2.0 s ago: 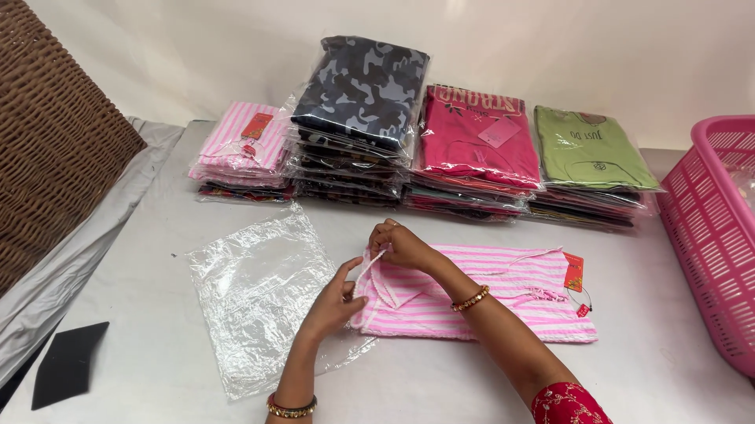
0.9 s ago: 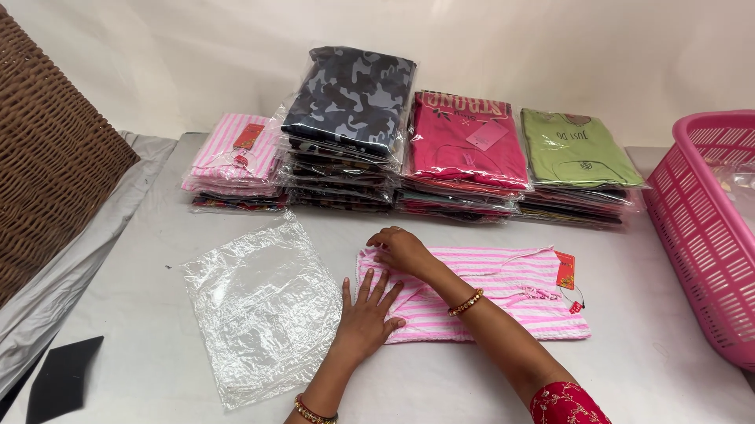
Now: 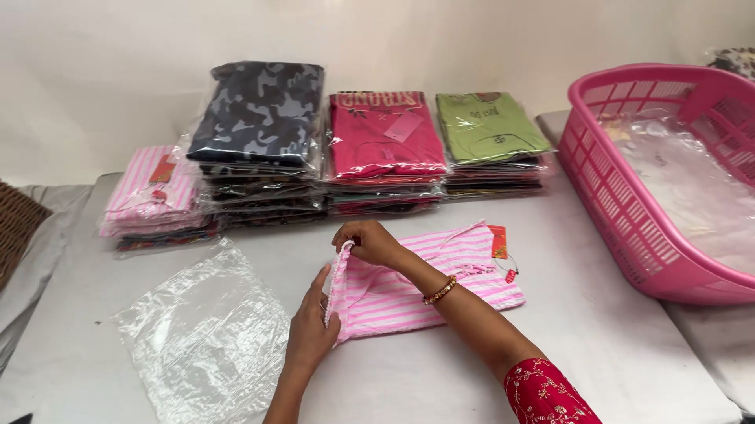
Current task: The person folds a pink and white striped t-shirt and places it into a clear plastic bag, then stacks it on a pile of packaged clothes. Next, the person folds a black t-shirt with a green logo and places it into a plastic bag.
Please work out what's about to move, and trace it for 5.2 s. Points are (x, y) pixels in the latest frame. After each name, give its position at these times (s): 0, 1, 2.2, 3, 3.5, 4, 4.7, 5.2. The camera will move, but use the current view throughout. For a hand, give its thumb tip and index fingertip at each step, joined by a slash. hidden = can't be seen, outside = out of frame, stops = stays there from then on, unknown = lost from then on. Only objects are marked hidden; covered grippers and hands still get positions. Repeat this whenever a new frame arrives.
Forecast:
pink and white striped t-shirt: (419, 286) (453, 273) (451, 265) (451, 276) (433, 307) (433, 315) (431, 319) (433, 321)
left hand: (337, 316)/(322, 265) (418, 280)/(429, 253) (437, 278)/(428, 232) (430, 250)/(419, 216) (397, 311)/(376, 272) (362, 292)/(355, 277) (388, 273)/(393, 256) (407, 298)/(402, 286)
right hand: (352, 249)/(342, 246) (517, 299)/(503, 276) (505, 291)/(504, 279) (511, 296)/(507, 269) (488, 276)/(478, 251) (461, 266)/(457, 245) (457, 302)/(452, 257) (462, 303)/(457, 278)

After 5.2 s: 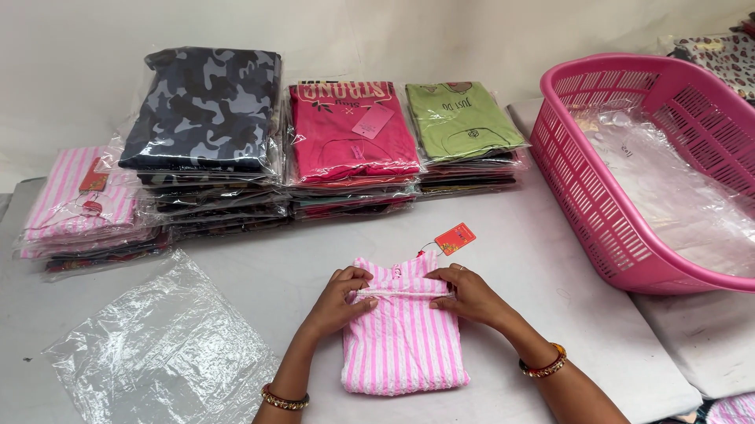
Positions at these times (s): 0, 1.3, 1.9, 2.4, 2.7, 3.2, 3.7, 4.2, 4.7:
pink and white striped t-shirt: (403, 327) (398, 313) (400, 311) (399, 312) (397, 302) (394, 290) stops
left hand: (376, 305)/(371, 292) (359, 263)/(362, 259) (359, 261)/(356, 257) (358, 266)/(352, 245) (357, 259)/(351, 230) (354, 340)/(376, 323) (360, 302)/(368, 287) (415, 323)/(415, 280) (338, 276)/(331, 260)
right hand: (432, 307)/(427, 280) (424, 259)/(428, 260) (425, 260)/(437, 251) (424, 264)/(433, 240) (431, 251)/(433, 238) (458, 319)/(449, 313) (463, 291)/(457, 271) (458, 279)/(453, 273) (433, 260)/(436, 240)

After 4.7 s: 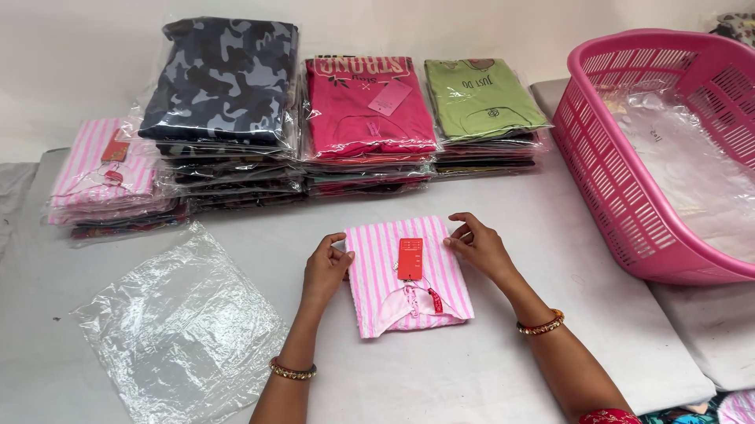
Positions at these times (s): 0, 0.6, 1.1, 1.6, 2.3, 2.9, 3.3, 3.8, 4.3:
left hand: (351, 253)/(345, 238) (354, 255)/(336, 224) (356, 254)/(348, 221) (394, 271)/(385, 238) (357, 230)/(348, 206) (354, 304)/(362, 273) (359, 312)/(373, 286) (390, 316)/(390, 303) (391, 311)/(389, 301)
right hand: (447, 241)/(451, 222) (447, 233)/(450, 212) (440, 245)/(444, 220) (448, 282)/(448, 240) (434, 221)/(440, 203) (465, 292)/(456, 264) (466, 305)/(457, 294) (469, 306)/(460, 300) (462, 309)/(448, 289)

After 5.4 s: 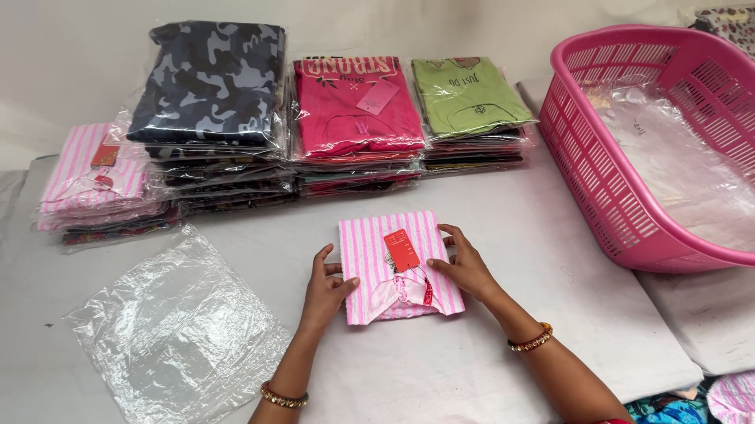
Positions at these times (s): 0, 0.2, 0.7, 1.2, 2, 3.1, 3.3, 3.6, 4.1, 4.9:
pink and white striped t-shirt: (399, 266) (399, 265) (393, 262) (410, 258) (431, 246) (405, 299) (397, 308) (385, 309) (331, 276) (311, 273)
clear plastic bag: (179, 327) (179, 327) (179, 327) (179, 327) (267, 300) (295, 281) (299, 284) (317, 294) (336, 287) (335, 284)
left hand: (356, 281)/(331, 247) (366, 279)/(340, 245) (392, 271)/(367, 227) (307, 318)/(309, 282) (314, 296)/(312, 293) (340, 288)/(348, 275) (343, 304)/(352, 261) (365, 312)/(381, 263) (375, 321)/(398, 276) (384, 331)/(404, 300)
right hand: (430, 261)/(441, 228) (422, 260)/(430, 227) (394, 266)/(391, 235) (413, 262)/(408, 232) (439, 251)/(431, 217) (431, 312)/(394, 292) (426, 317)/(387, 299) (406, 318)/(375, 300) (352, 299)/(337, 266) (332, 330)/(302, 308)

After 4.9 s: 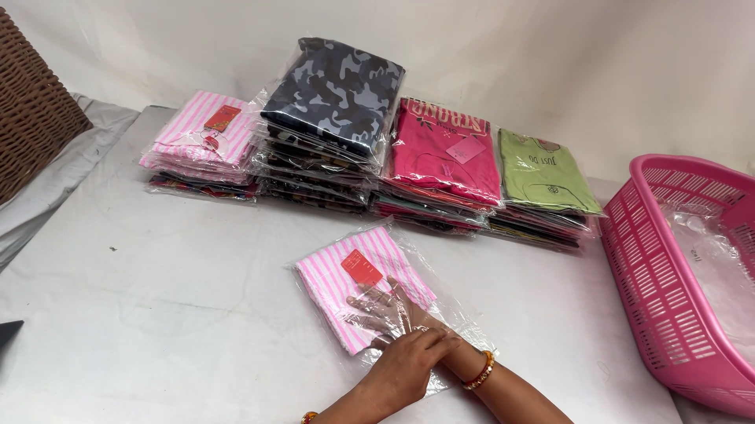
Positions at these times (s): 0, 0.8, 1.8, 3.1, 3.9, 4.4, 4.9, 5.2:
pink and white striped t-shirt: (366, 286) (362, 288) (369, 289) (372, 290) (372, 285) (385, 277) (386, 298) (381, 295)
clear plastic bag: (383, 304) (378, 307) (387, 313) (388, 317) (384, 304) (388, 277) (388, 298) (383, 296)
left hand: (425, 362)/(453, 338) (451, 373)/(448, 340) outside/(379, 397) (341, 372)/(338, 334) (343, 355)/(340, 312) (344, 327)/(334, 287) (331, 374)/(321, 342) (344, 334)/(308, 314)
right hand: (369, 346)/(348, 315) (372, 307)/(365, 269) (493, 300)/(488, 291) (449, 329)/(442, 311) (449, 313)/(445, 299) (455, 302)/(458, 296) (459, 342)/(460, 321) (450, 310)/(457, 283)

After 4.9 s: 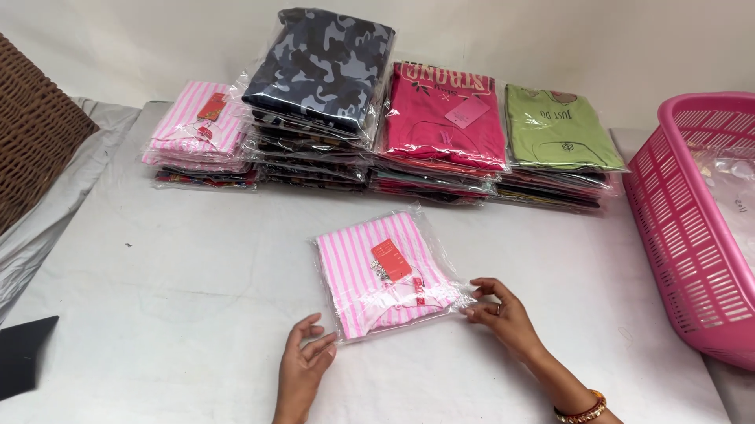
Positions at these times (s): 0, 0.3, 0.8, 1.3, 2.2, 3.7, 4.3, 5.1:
pink and white striped t-shirt: (387, 273) (380, 271) (370, 270) (365, 269) (364, 266) (362, 266) (352, 260) (355, 258)
clear plastic bag: (389, 273) (383, 271) (372, 270) (367, 269) (366, 267) (365, 268) (353, 260) (357, 261)
left hand: (337, 349)/(326, 320) (345, 312)/(311, 293) (330, 316)/(303, 278) (333, 317)/(304, 280) (349, 328)/(327, 286) (315, 320)/(296, 302) (324, 304)/(295, 274) (320, 327)/(284, 316)
right hand: (466, 312)/(466, 291) (454, 282)/(462, 252) (439, 264)/(438, 248) (443, 301)/(433, 267) (435, 294)/(422, 252) (426, 255)/(432, 226) (404, 298)/(395, 258) (425, 280)/(413, 262)

